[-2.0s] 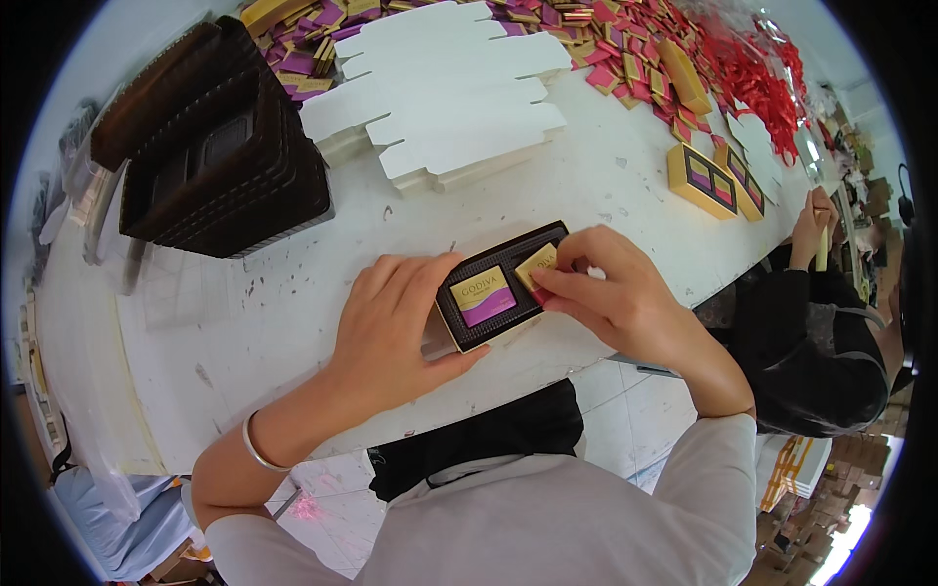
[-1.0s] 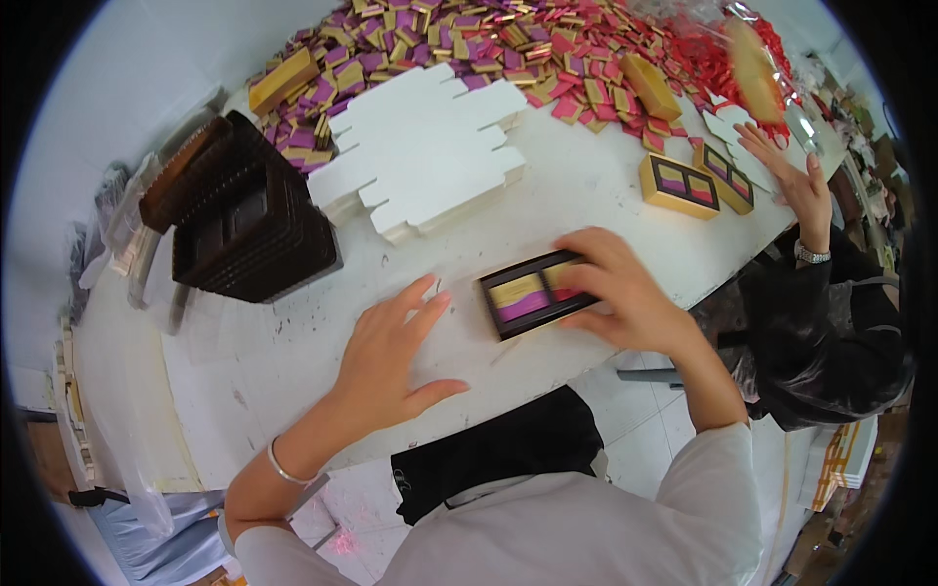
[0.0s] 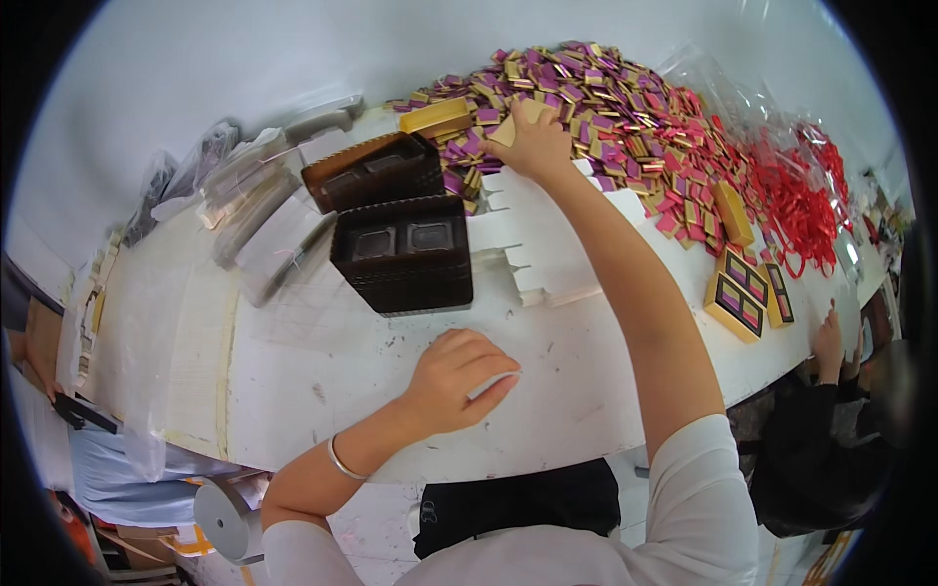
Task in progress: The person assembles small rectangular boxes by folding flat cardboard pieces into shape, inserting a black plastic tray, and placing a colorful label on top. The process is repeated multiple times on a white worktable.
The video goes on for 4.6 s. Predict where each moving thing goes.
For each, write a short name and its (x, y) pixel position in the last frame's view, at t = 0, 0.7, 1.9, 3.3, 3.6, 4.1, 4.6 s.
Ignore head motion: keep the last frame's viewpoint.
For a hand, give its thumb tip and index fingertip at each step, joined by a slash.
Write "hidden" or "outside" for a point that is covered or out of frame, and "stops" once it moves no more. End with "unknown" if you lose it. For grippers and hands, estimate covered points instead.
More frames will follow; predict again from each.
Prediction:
gold cardboard box: (516, 125) (554, 348) (532, 372) (548, 379) (547, 380) (550, 376) (564, 376)
dark brown plastic tray: hidden (412, 230) (606, 237) (551, 386) stops
left hand: (504, 378)/(509, 370) (531, 392)/(519, 306) (521, 405)/(522, 340) (519, 424)/(532, 350) (517, 423)/(529, 347) (515, 423)/(529, 345) (520, 428)/(540, 371)
right hand: (475, 149)/(510, 104) (666, 289)/(587, 300) (648, 213)/(628, 224) (601, 430)/(579, 388) (610, 402)/(589, 386) (577, 472)/(558, 389) (595, 377)/(588, 356)

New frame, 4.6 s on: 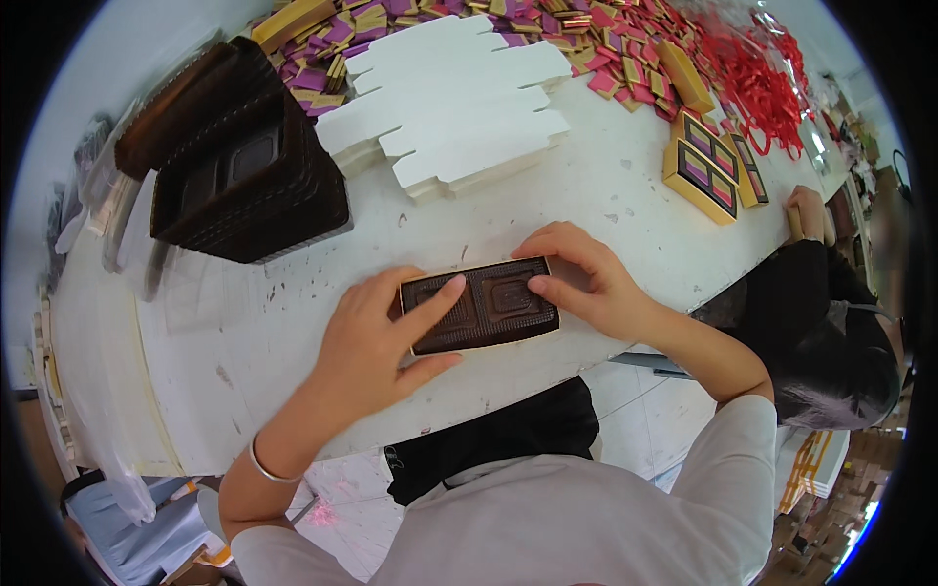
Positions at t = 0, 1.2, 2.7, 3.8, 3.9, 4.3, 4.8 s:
gold cardboard box: (479, 306) (491, 298) (484, 309) (476, 294) (476, 282) (480, 278) (474, 288)
dark brown plastic tray: (479, 305) (490, 297) (483, 308) (471, 293) (471, 281) (476, 277) (475, 286)
purple and gold chocolate square: hidden (530, 10) (450, 308) hidden hidden (450, 299) (446, 302)
pink and gold chocolate square: hidden hidden hidden hidden hidden (601, 80) (523, 268)
left hand: (453, 360)/(461, 286) (462, 354)/(446, 263) (445, 356)/(448, 266) (455, 346)/(485, 290) (456, 334)/(482, 276) (465, 343)/(459, 256) (467, 325)/(454, 260)
right hand: (536, 282)/(522, 256) (539, 12)/(535, 3) (566, 311)/(536, 290) (526, 322)/(512, 272) (523, 308)/(509, 254) (597, 97)/(597, 78) (536, 292)/(535, 257)

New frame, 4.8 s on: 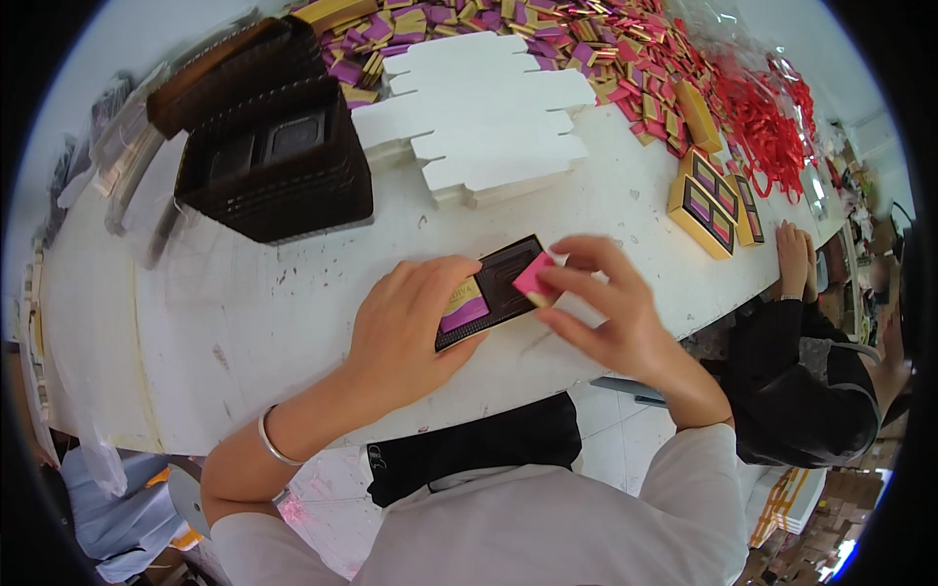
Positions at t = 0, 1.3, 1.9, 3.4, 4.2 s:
gold cardboard box: (491, 293) (494, 301) (664, 242) (674, 222) (674, 222)
dark brown plastic tray: (491, 292) (493, 300) (671, 239) (679, 217) (679, 217)
purple and gold chocolate square: (463, 303) (465, 306) (654, 233) (674, 208) (674, 208)
pink and gold chocolate square: (538, 280) (515, 286) (685, 248) (699, 237) (699, 237)
dark brown plastic tray: hidden hidden (260, 141) (271, 133) (543, 300)
left hand: (472, 331)/(471, 265) (477, 336)/(485, 268) (492, 351)/(494, 278) (472, 338)/(462, 264) (467, 350)/(464, 246)
right hand: (544, 304)/(548, 271) (524, 293)/(509, 278) (670, 275)/(682, 242) (332, 159)/(339, 140) (557, 270)/(567, 271)

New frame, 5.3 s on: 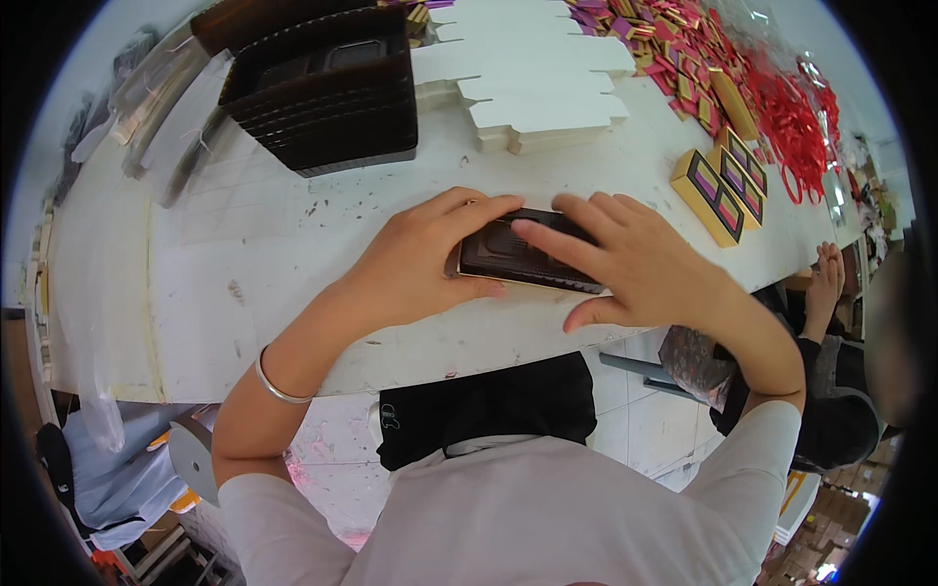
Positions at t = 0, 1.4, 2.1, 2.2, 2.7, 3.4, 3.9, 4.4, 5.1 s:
gold cardboard box: (528, 252) (531, 226) (528, 223) (529, 224) (530, 223) (511, 226) (511, 223) (517, 224) (528, 213)
dark brown plastic tray: (529, 249) (524, 229) (525, 226) (526, 227) (527, 224) (511, 226) (511, 224) (517, 225) (528, 212)
purple and gold chocolate square: hidden hidden hidden hidden hidden (529, 209) (494, 227) (501, 227) (510, 209)
left hand: (494, 299)/(515, 205) (481, 281)/(480, 194) (490, 283)/(486, 181) (486, 283)/(488, 184) (492, 281)/(487, 189) (495, 281)/(487, 187) (496, 273)/(493, 198) (479, 256)/(473, 216) (479, 271)/(472, 241)
right hand: (567, 317)/(530, 234) (660, 86)/(653, 75) (614, 54)/(601, 39) (619, 55)/(606, 39) (623, 77)/(612, 54) (551, 236)/(543, 192) (514, 243)/(509, 235) (542, 232)/(536, 219) (617, 75)/(621, 69)

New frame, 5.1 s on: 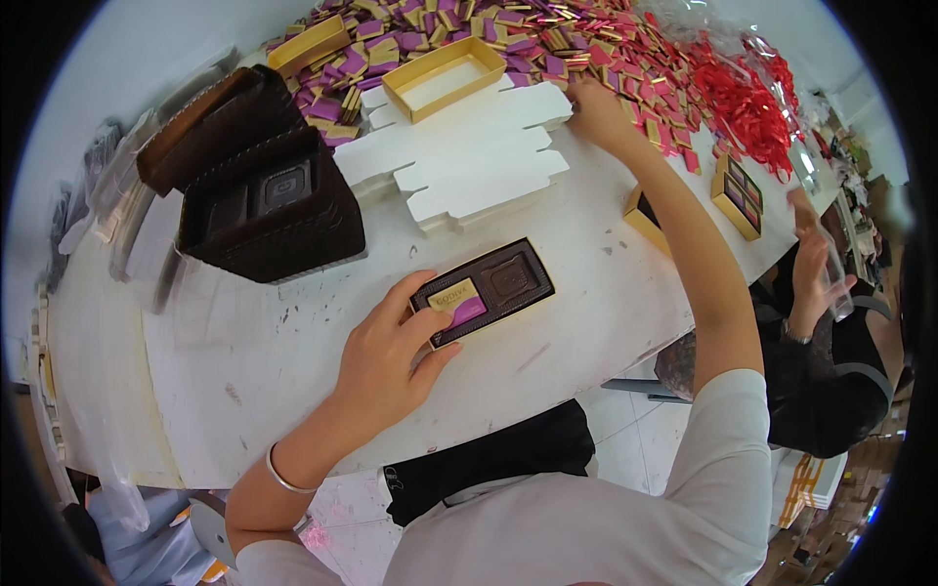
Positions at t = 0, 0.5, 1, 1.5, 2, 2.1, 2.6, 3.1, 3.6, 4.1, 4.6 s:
gold cardboard box: (482, 293) (490, 297) (486, 301) (490, 299) (657, 221) (658, 206) (649, 204) stops
dark brown plastic tray: (482, 292) (490, 295) (487, 300) (490, 297) (664, 217) (664, 201) stops
purple and gold chocolate square: (457, 303) (464, 304) (465, 307) (465, 305) (649, 213) (650, 199) stops
pink and gold chocolate square: hidden (594, 273) (525, 302) (514, 287) (680, 221) (679, 203) stops
gold cardboard box: (444, 78) (444, 78) (444, 78) (444, 78) (444, 78) (444, 78) (464, 149) (485, 323) (483, 323) (499, 329) (490, 333)
dark brown plastic tray: hidden hidden hidden hidden (263, 188) (263, 188) (263, 188) (264, 184) (341, 83) (517, 319) (499, 323)
left hand: (449, 348)/(437, 324) (460, 350)/(443, 310) (460, 351)/(447, 307) (463, 353)/(453, 300) (478, 366)/(473, 297) (476, 365)/(473, 303) (467, 339)/(414, 247) (487, 356)/(462, 273) (486, 355)/(458, 262) (481, 368)/(475, 290) (475, 372)/(470, 283)
right hand: (566, 113)/(570, 104) (628, 274)/(574, 237) (548, 319)/(520, 290) (523, 302)/(517, 286) (664, 249)/(673, 218) (660, 216)/(666, 179) (515, 173)/(514, 167) (342, 214)/(321, 183) (414, 140)/(414, 128) (553, 269)/(547, 248) (541, 366)/(502, 309)

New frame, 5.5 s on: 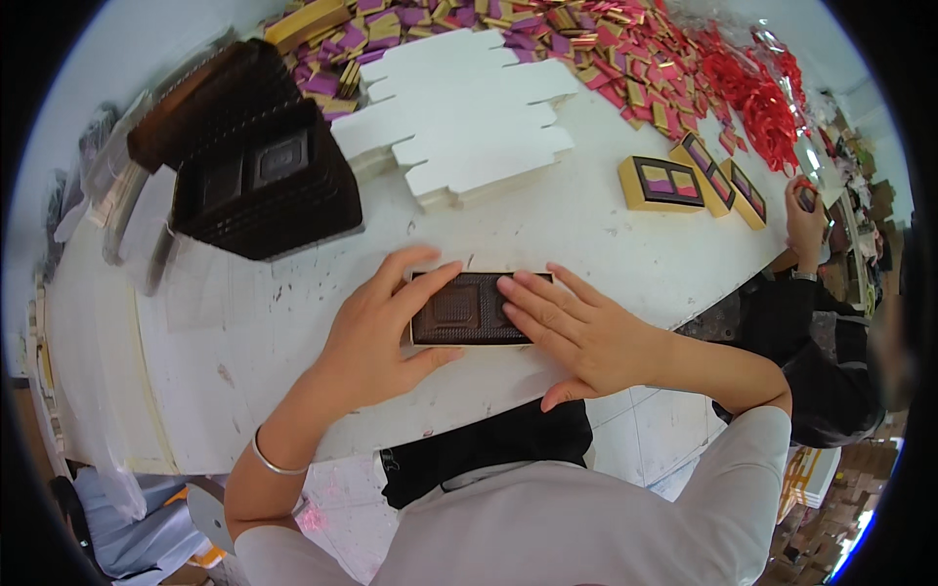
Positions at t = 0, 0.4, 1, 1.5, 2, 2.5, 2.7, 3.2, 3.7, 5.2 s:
gold cardboard box: (481, 309) (496, 291) (492, 293) (487, 296) (481, 290) (477, 282) (473, 282) (493, 277) (489, 281) (479, 287)
dark brown plastic tray: (481, 308) (492, 292) (495, 296) (497, 293) (495, 281) (492, 275) (488, 274) (491, 278) stops
purple and gold chocolate square: hidden hidden (530, 28) (520, 230) (479, 276) (473, 288) stops
left hand: (455, 353)/(458, 270) (470, 351)/(456, 253) (470, 354)/(460, 260) (470, 347)/(461, 254) (468, 337)/(454, 255) (473, 337)/(439, 280) (471, 341)/(435, 269) (464, 337)/(447, 274) (458, 339)/(447, 273) (470, 338)/(455, 278)
right hand: (542, 399)/(512, 308) (580, 74)/(569, 51) (519, 38)/(538, 38) (527, 200)/(488, 182) (522, 310)/(478, 294) (496, 317)/(478, 298) (475, 313)/(466, 294) (590, 82)/(591, 70) (576, 68)/(564, 53) (511, 266)/(509, 236)

